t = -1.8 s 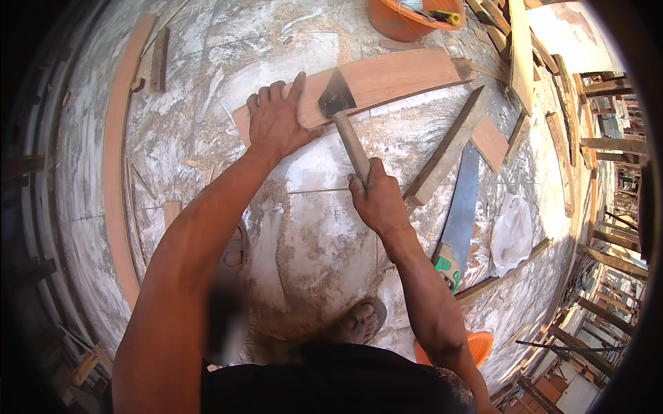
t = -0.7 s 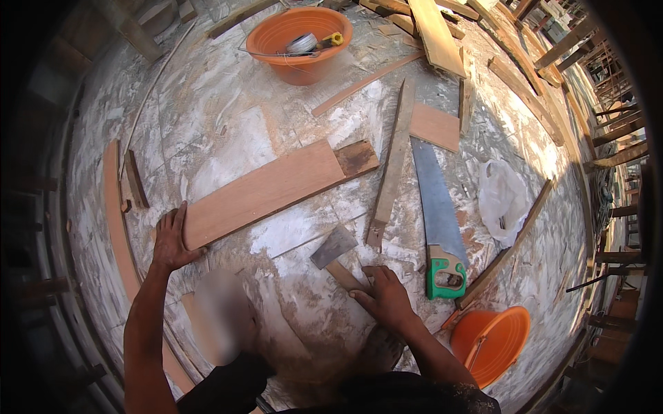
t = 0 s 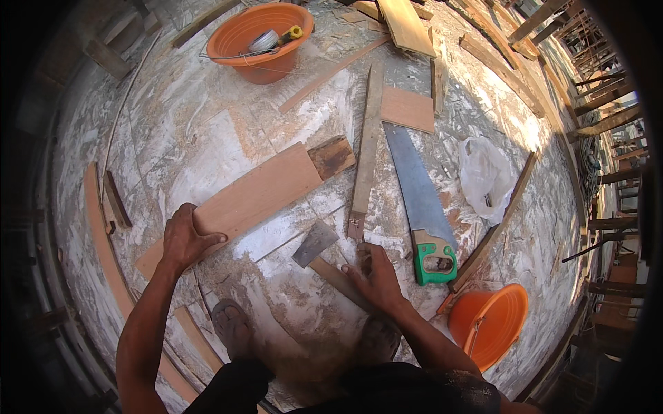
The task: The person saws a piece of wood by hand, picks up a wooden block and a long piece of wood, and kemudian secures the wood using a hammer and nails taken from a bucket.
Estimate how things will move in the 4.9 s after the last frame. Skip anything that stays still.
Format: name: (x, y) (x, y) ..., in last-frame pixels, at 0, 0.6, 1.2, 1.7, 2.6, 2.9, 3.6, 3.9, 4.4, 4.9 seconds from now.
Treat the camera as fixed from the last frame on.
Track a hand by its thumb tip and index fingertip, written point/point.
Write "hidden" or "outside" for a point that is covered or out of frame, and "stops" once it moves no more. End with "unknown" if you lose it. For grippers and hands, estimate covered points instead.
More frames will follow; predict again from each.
dark beam with plywood strip nailed on: (251, 201) (263, 207) (266, 237) (280, 247) (255, 230) (255, 230) (255, 230) (255, 230) (255, 230) (258, 213)
long thin wooden stick: (500, 226) (500, 226) (505, 224) (518, 197) (229, 232) (205, 256) (236, 239) (253, 230) (256, 242) (438, 98)
grey-brown wooden beam: (368, 150) (402, 145) (378, 139) stops
left hand: (223, 240)/(197, 213) (224, 249)/(204, 229) (229, 281)/(232, 267) (247, 297)/(250, 282) (226, 340)/(224, 312) (169, 305)/(143, 276) (165, 304)/(147, 284) (167, 304)/(150, 284) (111, 255)/(90, 234) (228, 287)/(216, 234)
right hand: (348, 267)/(364, 245) (396, 214)/(416, 194) (478, 241)/(497, 245) (500, 227)/(496, 232) (340, 207)/(320, 181) (336, 198)/(314, 176) (347, 198)/(339, 165) (347, 191)/(340, 167) (382, 247)/(391, 216) (419, 256)/(404, 260)

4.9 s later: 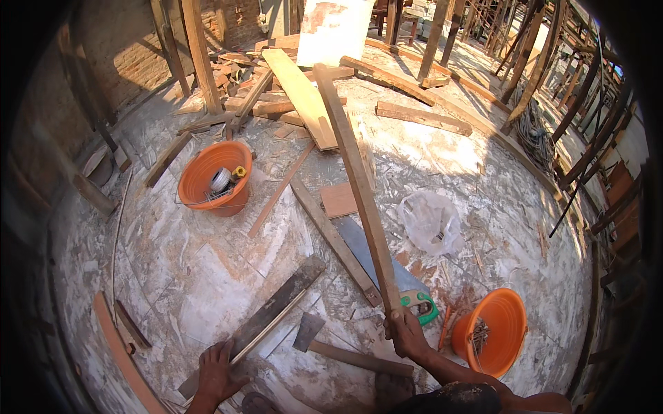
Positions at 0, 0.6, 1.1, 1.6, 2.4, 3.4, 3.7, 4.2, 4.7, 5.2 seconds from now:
dark beam with plywood strip nailed on: (261, 322) (267, 322) (273, 326) (277, 321) (275, 315) (267, 330) (264, 328) (260, 325) (261, 319) (265, 308)
long thin wooden stick: (359, 186) (447, 196) (428, 185) stops
left hand: (251, 382)/(229, 343) (251, 362)/(240, 345) (253, 361)/(242, 345) (260, 353)/(251, 337) (261, 349)/(252, 334) (253, 361)/(241, 344) (254, 361)/(241, 343) (249, 362)/(235, 344) stops
right hand: (393, 311)/(386, 319) (440, 234)/(444, 234) (335, 282)/(327, 264) (286, 330)/(263, 307) (288, 327)/(266, 304) (276, 336)/(260, 314) (276, 337)/(259, 313) (272, 339)/(256, 315) stops

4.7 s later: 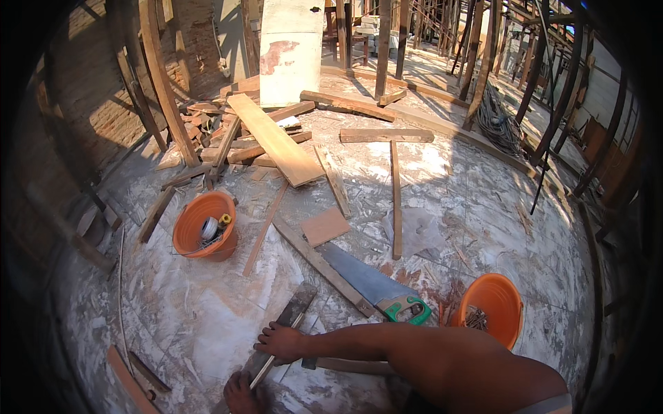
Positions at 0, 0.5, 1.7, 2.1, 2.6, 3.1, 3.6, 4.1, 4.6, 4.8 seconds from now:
dark beam with plywood strip nailed on: (267, 352) (273, 340) (270, 353) (262, 359) (263, 360) (265, 357) (274, 356) (254, 368) stops
long thin wooden stick: (397, 199) (397, 199) (397, 199) (397, 199) (397, 199) (395, 195) (404, 209) (370, 239) (404, 191) (393, 201)
left hand: (262, 387)/(245, 374) (260, 386)/(244, 374) (261, 389)/(246, 375) (261, 389)/(246, 376) (262, 390)/(248, 376) (260, 390)/(245, 375) (266, 391)/(252, 376) (264, 380)/(250, 366) (272, 380)/(259, 366) (269, 384)/(255, 368)
right hand: (279, 364)/(258, 347) (277, 364)/(259, 347) (281, 363)/(261, 346) (280, 364)/(259, 346) (275, 372)/(262, 345) (372, 245)/(387, 230) (406, 245)/(400, 250) (351, 269)/(352, 277) (407, 215)/(415, 215) (370, 244)/(376, 229)

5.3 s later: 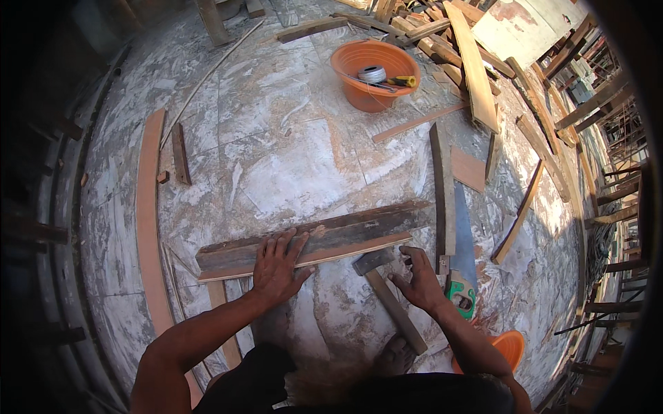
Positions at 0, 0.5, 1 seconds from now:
dark beam with plywood strip nailed on: (313, 241) (328, 250) (331, 207)
left hand: (310, 269)/(303, 233) (306, 275)/(293, 234) (290, 240)/(279, 197)
right hand: (394, 277)/(403, 250) (375, 308)/(381, 282) (371, 308)/(378, 287)

